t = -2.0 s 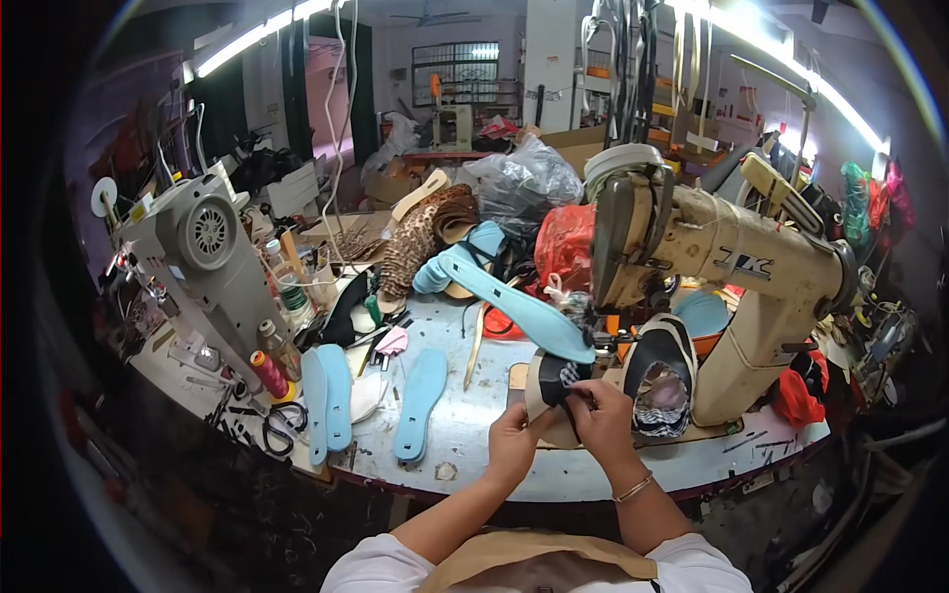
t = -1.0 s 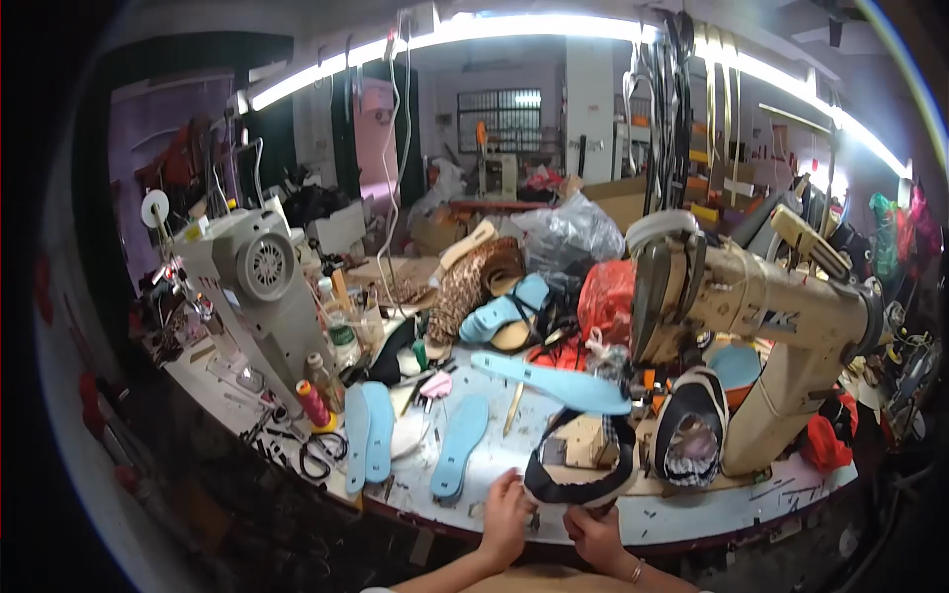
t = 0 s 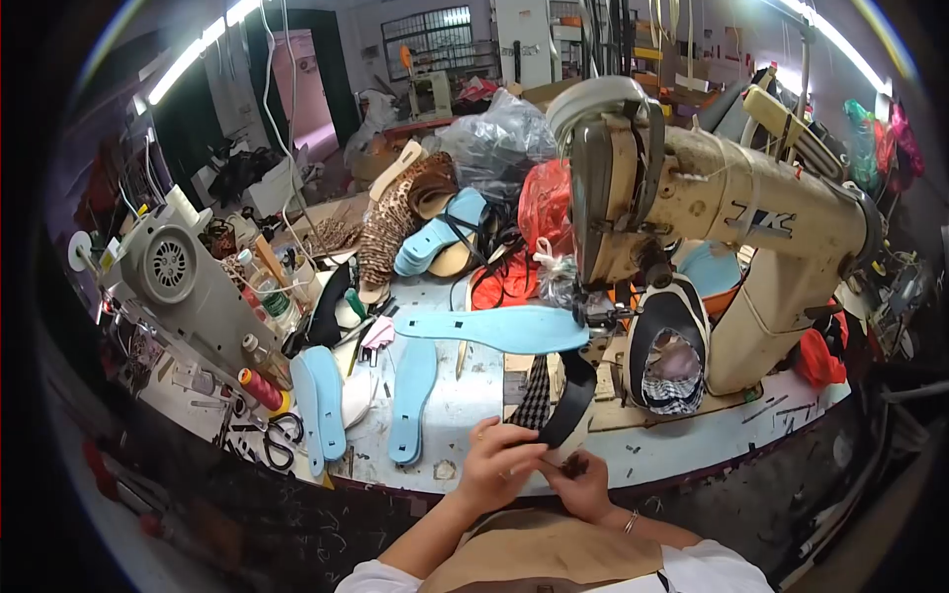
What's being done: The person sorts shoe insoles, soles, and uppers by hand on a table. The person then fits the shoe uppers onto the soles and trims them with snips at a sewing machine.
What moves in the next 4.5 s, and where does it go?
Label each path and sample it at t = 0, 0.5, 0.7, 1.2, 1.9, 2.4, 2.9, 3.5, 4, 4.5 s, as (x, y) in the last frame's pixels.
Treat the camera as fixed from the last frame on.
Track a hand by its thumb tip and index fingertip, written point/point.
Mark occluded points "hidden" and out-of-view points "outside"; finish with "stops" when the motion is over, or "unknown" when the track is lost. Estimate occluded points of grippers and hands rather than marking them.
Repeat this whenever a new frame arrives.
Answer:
light blue insole: (497, 328) (494, 328) (497, 332) (498, 333) (497, 331) (501, 324) (494, 318) (492, 317) (487, 313) (481, 341)
black and cream shoe upper with checkered lining: (556, 403) (542, 402) (544, 395) (541, 385) (528, 385) (557, 376) (534, 382) (539, 377) (539, 374) (537, 358)
dark thread snips: (571, 467) (559, 454) (564, 456) (569, 446) (595, 399) (592, 392) (589, 384) (592, 373) (589, 367) (598, 363)
left hand: (528, 454)/(538, 446) (521, 427)/(518, 423) (540, 442)/(541, 428) (545, 425)/(540, 415) (553, 400)/(549, 382) (544, 367)/(558, 343) (541, 361)/(574, 349) (555, 374)/(577, 336) (551, 352)/(577, 331) (560, 359)/(572, 331)
right hand: (539, 465)/(556, 475) (538, 451)/(554, 461) (537, 457)/(556, 461) (549, 442)/(567, 456) (580, 390)/(578, 411) (565, 365)/(575, 368) (560, 376)/(555, 378) (564, 363)/(556, 364) (562, 358)/(556, 365) (570, 353)/(560, 357)

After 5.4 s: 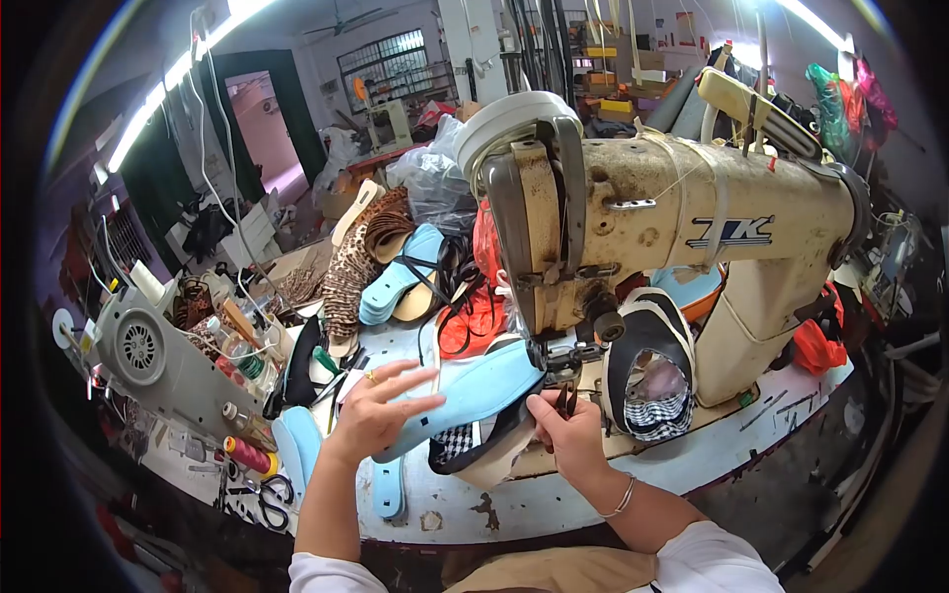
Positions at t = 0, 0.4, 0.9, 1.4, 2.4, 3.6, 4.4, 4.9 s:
light blue insole: (455, 400) (445, 405) (453, 421) (467, 432) (460, 433) (463, 436) (485, 458) (493, 459)
black and cream shoe upper with checkered lining: (486, 440) (490, 442) (493, 448) (518, 439) (499, 462) (499, 464) (514, 470) (520, 473)
dark thread snips: (566, 402) (568, 404) (568, 412) (568, 420) (561, 438) (564, 437) stops
left hand: (421, 415)/(438, 398) (443, 420)/(454, 405) (455, 427)/(450, 391) (513, 430)/(508, 412) (477, 427)/(495, 411) (477, 425)/(496, 409) (493, 453)/(517, 433) (501, 462)/(523, 432)
right hand: (532, 401)/(529, 406) (536, 403)/(532, 406) (528, 422)/(535, 422) (534, 430)/(540, 428) (530, 440)/(536, 440) stops

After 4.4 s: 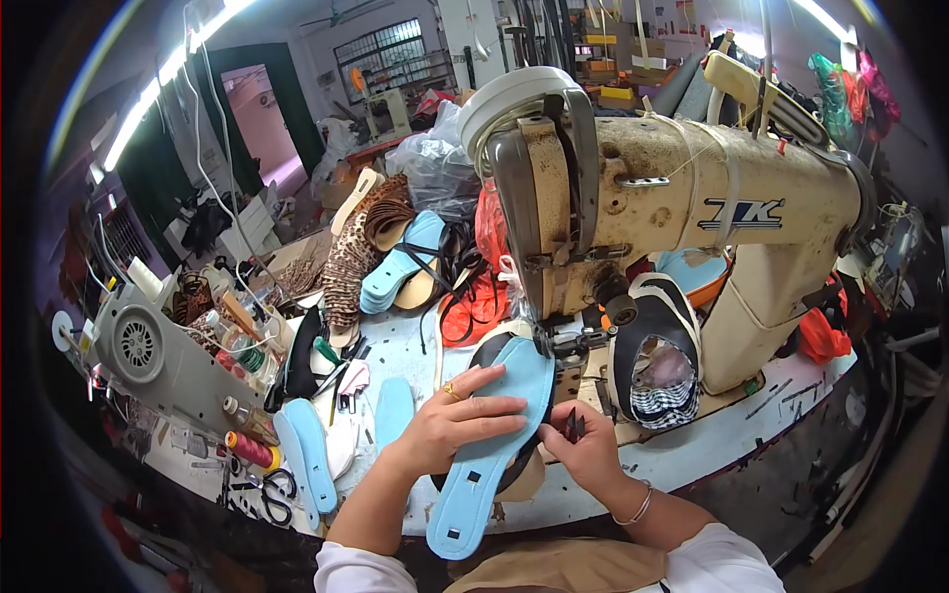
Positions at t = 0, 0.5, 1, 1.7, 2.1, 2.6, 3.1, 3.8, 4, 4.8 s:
light blue insole: (489, 448) (497, 449) (501, 452) (511, 445) (513, 437) (518, 421) (499, 411) (517, 420) stops
black and cream shoe upper with checkered lining: (519, 460) (525, 463) (530, 462) (543, 451) (547, 444) (554, 428) (526, 422) (552, 421) (551, 414) (546, 415)
dark thread snips: (574, 427) (574, 424) (578, 426) (584, 409) (588, 406) (598, 392) (594, 418) (588, 447) (575, 448) (578, 421)
left hand: (497, 443)/(522, 422) (506, 452)/(529, 421) (499, 460)/(538, 433) (514, 456)/(545, 417) (503, 451)/(541, 428) (514, 436)/(546, 407) (493, 450)/(484, 417) (514, 478)/(514, 469) (518, 477)/(513, 462) (554, 385)/(570, 397)
right hand: (537, 431)/(546, 427) (538, 423)/(548, 424) (544, 431)/(542, 423) (549, 412)/(545, 404) (555, 408)/(552, 406) (563, 388)/(556, 384) (833, 229)/(845, 237) (570, 446)/(569, 441) (548, 449)/(556, 461) (548, 430)/(552, 428)

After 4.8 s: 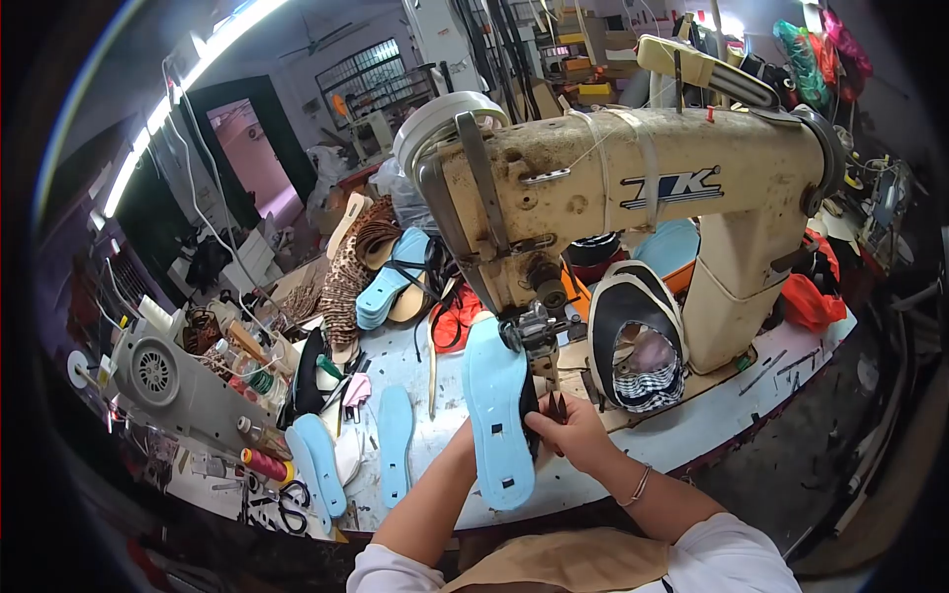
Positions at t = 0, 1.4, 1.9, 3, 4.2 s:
light blue insole: (498, 411) (498, 424) (495, 412) (447, 398) (479, 402)
black and cream shoe upper with checkered lining: (529, 408) (462, 387) (449, 379) (418, 400) (435, 375)
dark thread snips: (556, 409) (543, 440) (535, 421) hidden (524, 427)
left hand: (527, 376)/(546, 387) (474, 455)/(513, 446) (480, 444)/(514, 432) (431, 432)/(407, 386) (455, 438)/(490, 420)
right hand: (526, 420)/(531, 419) (518, 446)/(521, 441) (509, 429)/(503, 416) (761, 210)/(789, 198) (496, 437)/(497, 429)

